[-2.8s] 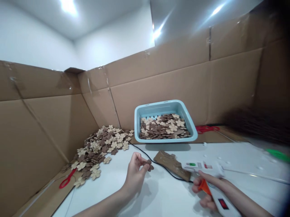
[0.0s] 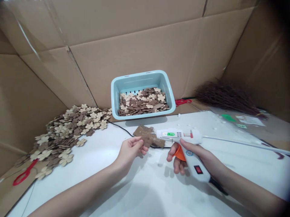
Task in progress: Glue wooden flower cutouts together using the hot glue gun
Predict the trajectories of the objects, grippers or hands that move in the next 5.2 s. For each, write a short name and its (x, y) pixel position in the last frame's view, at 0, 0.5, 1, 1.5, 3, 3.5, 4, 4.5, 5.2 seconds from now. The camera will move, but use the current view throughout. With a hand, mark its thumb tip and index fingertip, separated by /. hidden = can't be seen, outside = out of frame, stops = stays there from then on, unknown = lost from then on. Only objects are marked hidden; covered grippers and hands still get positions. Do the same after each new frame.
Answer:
white hot glue gun: (188, 143) (182, 147) (182, 148) (183, 149) (186, 151) (187, 148) (193, 138) stops
brown wooden flower cutout: (146, 142) (146, 143) (145, 142) (146, 143) (145, 142) (144, 142) (149, 159) stops
left hand: (145, 140)/(145, 140) (143, 139)/(143, 140) (142, 140)/(141, 139) (143, 140)/(143, 142) (144, 141)/(141, 139) (143, 142)/(141, 139) (135, 135)/(137, 132) (129, 107)/(129, 104) (134, 127)/(128, 128)
right hand: (175, 141)/(172, 154) (171, 144)/(168, 159) (171, 145)/(168, 160) (170, 145)/(168, 160) (171, 151)/(171, 165) (173, 148)/(171, 163) (182, 135)/(178, 146) (180, 132)/(177, 140) (178, 132)/(178, 141)

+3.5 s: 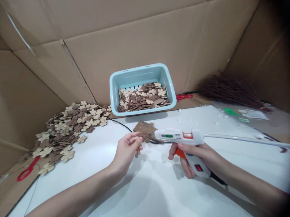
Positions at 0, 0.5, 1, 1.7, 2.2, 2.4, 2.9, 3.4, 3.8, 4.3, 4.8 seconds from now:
white hot glue gun: (188, 143) (195, 132) (193, 130) (194, 131) (190, 135) (188, 135) (188, 136) (187, 138) (180, 141) (176, 143) (176, 143)
brown wooden flower cutout: (144, 137) (150, 154) stops
pale wooden flower cutout: hidden hidden hidden (131, 119) (135, 148) (136, 153) (143, 150) hidden hidden hidden hidden
left hand: (143, 138)/(141, 135) (135, 131)/(138, 128) (129, 103)/(129, 100) (134, 123)/(128, 124) (141, 150)/(127, 157) (143, 154)/(127, 161) (148, 151)/(140, 154) (150, 149)/(148, 149) (151, 149)/(145, 150) stops
right hand: (174, 143)/(172, 158) (183, 130)/(179, 141) (181, 127)/(178, 135) (179, 127)/(179, 136) (176, 132)/(175, 144) (176, 133)/(175, 145) (175, 133)/(174, 144) (173, 134)/(173, 145) (168, 136)/(165, 148) (164, 139)/(161, 149) (165, 138)/(161, 148)

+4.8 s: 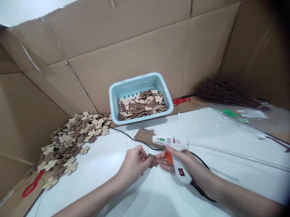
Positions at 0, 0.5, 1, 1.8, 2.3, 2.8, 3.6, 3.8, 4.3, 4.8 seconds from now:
white hot glue gun: (175, 149) (186, 142) (189, 141) (187, 142) (187, 144) (187, 144) (188, 142) (188, 141) (191, 139) (193, 138)
brown wooden flower cutout: (152, 160) (153, 167) (143, 154) (137, 145) (145, 158) (147, 162) hidden hidden hidden hidden
left hand: (152, 158)/(147, 158) (151, 166)/(152, 163) (141, 152)/(143, 155) (141, 144)/(135, 143) (149, 155)/(146, 147) (150, 158)/(146, 160) (80, 102)/(77, 100) (98, 99)/(98, 97) (150, 106)/(153, 104) (140, 101)/(140, 99)
right hand: (164, 145)/(160, 155) (174, 138)/(170, 148) (176, 138)/(174, 147) (174, 140)/(173, 148) (173, 143)/(173, 151) (173, 142)/(172, 151) (174, 139)/(174, 149) (175, 138)/(173, 148) (179, 136)/(175, 146) (179, 135)/(177, 145)

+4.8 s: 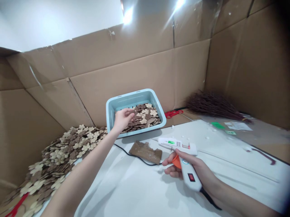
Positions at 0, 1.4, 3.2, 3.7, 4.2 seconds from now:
white hot glue gun: (184, 153) (176, 164) (183, 155) (182, 156) (181, 158)
brown wooden flower cutout: (131, 113) (141, 155) (139, 174) stops
pale wooden flower cutout: hidden hidden hidden (131, 148) (140, 171)
left hand: (135, 115)/(135, 113) (142, 151)/(145, 150) unknown
right hand: (172, 150)/(169, 160) (167, 162)/(164, 177) (171, 153)/(168, 165) (170, 155)/(168, 166) (169, 156)/(167, 168)

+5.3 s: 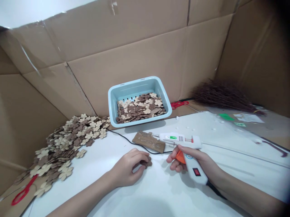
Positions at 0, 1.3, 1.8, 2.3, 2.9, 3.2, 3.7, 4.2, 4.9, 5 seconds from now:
brown wooden flower cutout: (147, 161) (147, 167) (140, 155) (136, 150) (135, 166) (131, 166) (120, 173) outside stops
left hand: (142, 167)/(151, 165) (148, 171)/(153, 167) (144, 158)/(141, 160) (136, 147)/(136, 153) (135, 164)/(136, 170) (136, 162)/(137, 168) (127, 140)/(127, 150) (97, 161)/(101, 158) (86, 175)/(89, 161) (93, 182)/(104, 159)
right hand: (174, 145)/(172, 157) (175, 142)/(170, 152) (175, 143)/(172, 153) (174, 143)/(171, 153) (175, 144)/(172, 154) (175, 143)/(171, 153) stops

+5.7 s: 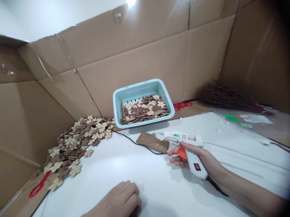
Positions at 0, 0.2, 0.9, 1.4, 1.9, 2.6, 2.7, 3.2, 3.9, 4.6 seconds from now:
white hot glue gun: (189, 145) (190, 144) (192, 143) (192, 142) (193, 143) (193, 142) (194, 141) (193, 142) (195, 142) (188, 150)
brown wooden flower cutout: (135, 212) (128, 198) (108, 161) (81, 121) hidden hidden hidden hidden hidden hidden
brown wooden flower cutout: hidden hidden hidden hidden hidden hidden hidden hidden (133, 119) (151, 142)
left hand: (140, 210)/(137, 213) (136, 207)/(130, 211) (109, 160)/(113, 160) (83, 124)/(84, 121) (155, 143)/(149, 134) unknown
right hand: (177, 143)/(173, 152) (178, 143)/(175, 151) (181, 142)/(179, 150) (180, 141)/(180, 149) (181, 141)/(180, 150) (181, 139)/(179, 147) (181, 139)/(180, 147) (180, 139)/(180, 147) (182, 140)/(181, 149) (178, 148)/(177, 160)

